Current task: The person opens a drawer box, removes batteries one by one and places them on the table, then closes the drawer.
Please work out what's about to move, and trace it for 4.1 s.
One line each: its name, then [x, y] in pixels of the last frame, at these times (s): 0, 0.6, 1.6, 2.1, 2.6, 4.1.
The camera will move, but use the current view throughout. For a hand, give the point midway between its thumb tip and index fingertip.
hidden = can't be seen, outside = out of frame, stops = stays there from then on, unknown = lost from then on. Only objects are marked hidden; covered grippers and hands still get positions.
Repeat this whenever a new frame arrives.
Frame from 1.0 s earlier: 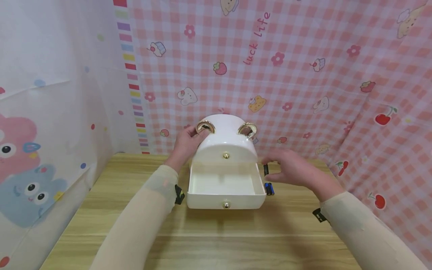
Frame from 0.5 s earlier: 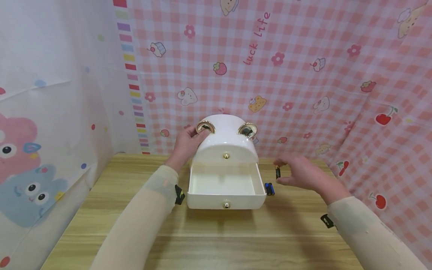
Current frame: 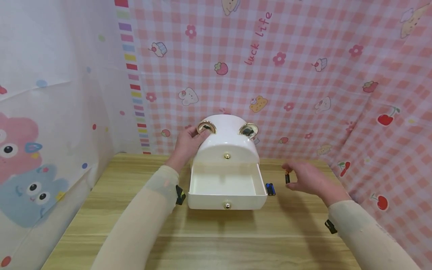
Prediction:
black battery: [288, 178] [287, 183] [280, 188] [277, 189] stops
right hand: [280, 175] [279, 179] [274, 185] [272, 187] [271, 187] [275, 176]

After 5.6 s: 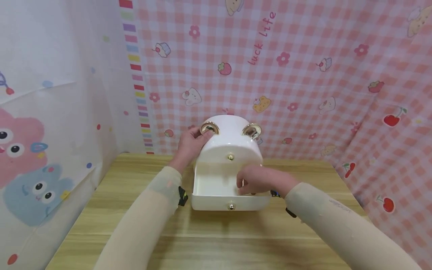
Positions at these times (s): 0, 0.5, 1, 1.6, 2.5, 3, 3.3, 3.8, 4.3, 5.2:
blue battery: hidden hidden hidden hidden hidden [250, 194] [245, 191] [245, 191] [243, 190] [243, 183]
right hand: [239, 188] [236, 193] [241, 193] [243, 196] [249, 192] [241, 188] [245, 190] [245, 190] [244, 190] [239, 184]

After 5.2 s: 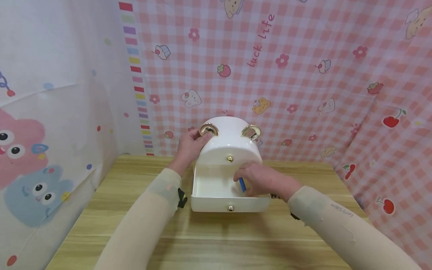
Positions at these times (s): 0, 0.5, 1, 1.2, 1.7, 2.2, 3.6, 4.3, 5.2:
blue battery: [242, 184] [245, 183] [248, 181] [249, 180] [256, 177] [266, 175] [287, 176] [288, 184] [286, 190]
right hand: [238, 186] [240, 184] [243, 182] [244, 181] [251, 179] [259, 176] [278, 176] [280, 182] [279, 188]

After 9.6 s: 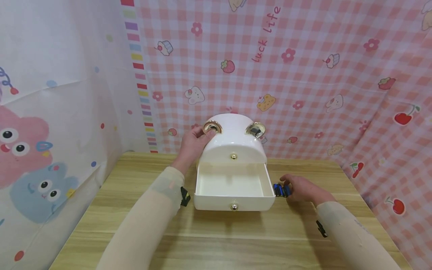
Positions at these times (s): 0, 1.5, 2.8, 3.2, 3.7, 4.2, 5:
right hand: [280, 188] [279, 188] [277, 187] [265, 208] [242, 221] [231, 208] [229, 205]

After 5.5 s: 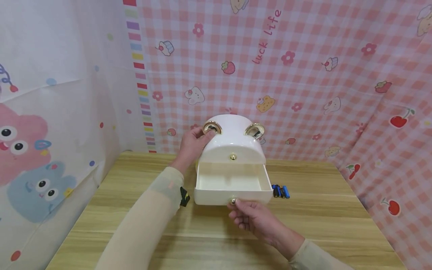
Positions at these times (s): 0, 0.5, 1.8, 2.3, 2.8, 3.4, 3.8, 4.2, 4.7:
white drawer with gold knob: [234, 187] [233, 184] [232, 178] [231, 175] [231, 174] stops
right hand: [229, 201] [229, 197] [228, 186] [227, 183] [226, 178] [226, 175] [227, 173] [228, 173] [229, 187]

